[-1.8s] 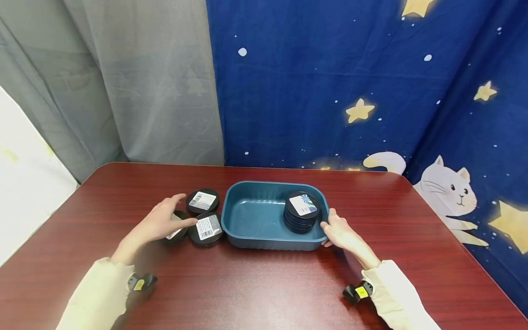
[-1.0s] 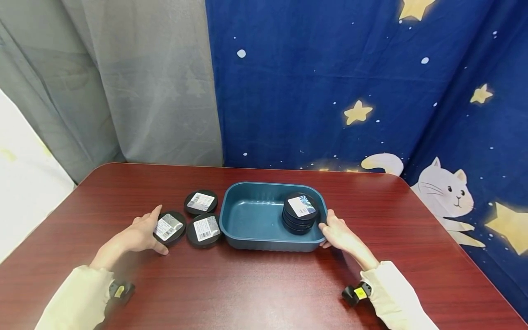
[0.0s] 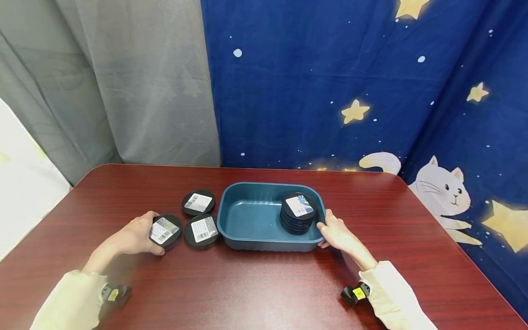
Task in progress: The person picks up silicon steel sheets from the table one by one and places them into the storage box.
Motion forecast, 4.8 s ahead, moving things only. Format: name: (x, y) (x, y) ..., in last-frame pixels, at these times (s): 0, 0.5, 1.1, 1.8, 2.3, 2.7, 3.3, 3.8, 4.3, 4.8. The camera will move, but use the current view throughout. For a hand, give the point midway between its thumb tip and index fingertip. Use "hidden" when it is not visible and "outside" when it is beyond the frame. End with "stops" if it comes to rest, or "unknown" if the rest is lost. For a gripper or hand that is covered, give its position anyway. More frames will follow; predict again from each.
black round disc with white label: (165, 232) (164, 225) (168, 215) (188, 212) (204, 211) (218, 211) (234, 210) (245, 212) (252, 211) (253, 210)
left hand: (155, 236) (155, 229) (160, 218) (183, 213) (199, 211) (213, 211) (230, 210) (240, 211) (247, 211) (247, 210)

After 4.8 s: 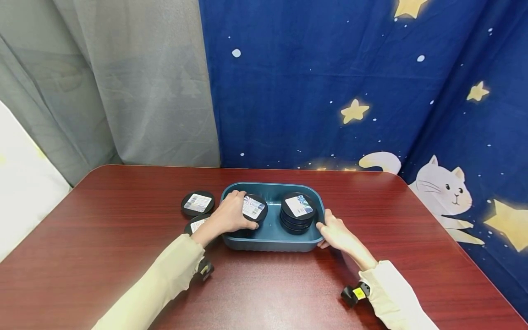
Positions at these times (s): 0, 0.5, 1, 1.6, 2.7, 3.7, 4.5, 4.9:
left hand: (247, 210) (246, 216) (246, 218) (243, 218) (230, 194) (174, 209) (181, 208) (186, 207)

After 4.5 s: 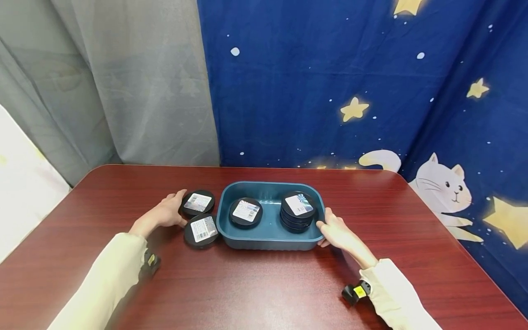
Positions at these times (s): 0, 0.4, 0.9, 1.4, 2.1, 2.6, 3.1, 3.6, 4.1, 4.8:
black round disc with white label: (197, 204) (198, 204) (199, 203) (198, 203) (189, 200) (189, 193) (192, 188) (199, 187) (206, 188) (220, 194)
left hand: (182, 207) (187, 206) (191, 204) (192, 204) (180, 203) (181, 192) (183, 187) (192, 188) (200, 189) (214, 194)

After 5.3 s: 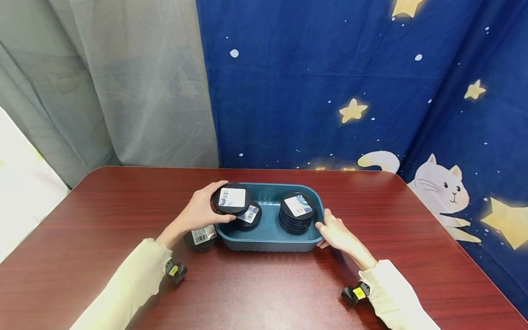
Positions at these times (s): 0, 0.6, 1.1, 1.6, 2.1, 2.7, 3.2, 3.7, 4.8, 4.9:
black round disc with white label: (232, 199) (240, 203) (244, 208) stops
left hand: (226, 199) (234, 203) (237, 208) (239, 210) (239, 211) (239, 218) (239, 217) (237, 214) (210, 181) (207, 181)

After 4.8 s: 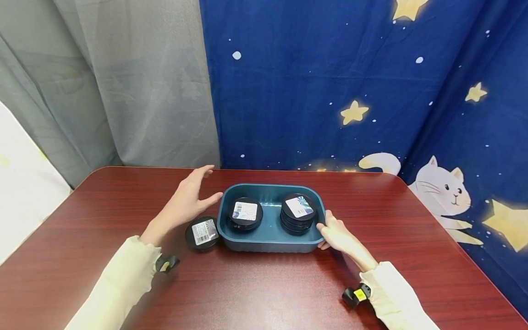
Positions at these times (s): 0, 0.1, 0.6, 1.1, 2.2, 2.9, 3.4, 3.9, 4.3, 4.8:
black round disc with white label: (202, 234) (202, 234) (202, 234) (202, 234) (203, 233) (203, 232) (198, 227) (196, 210) (198, 199) (208, 197)
left hand: (212, 181) (209, 182) (191, 194) (188, 218) (197, 238) (198, 235) (190, 228) (188, 211) (191, 201) (202, 199)

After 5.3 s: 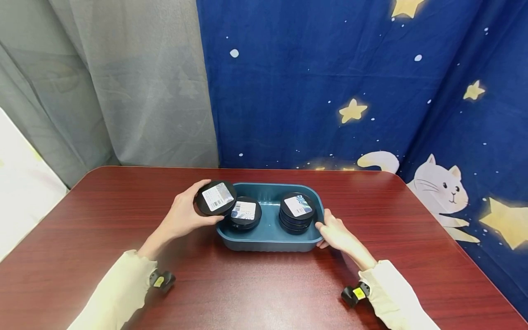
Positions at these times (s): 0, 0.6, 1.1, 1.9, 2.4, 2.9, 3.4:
black round disc with white label: (216, 198) (229, 200) (236, 202) (242, 208) (244, 209) (245, 208) hidden
left hand: (211, 199) (224, 202) (230, 203) (236, 208) stops

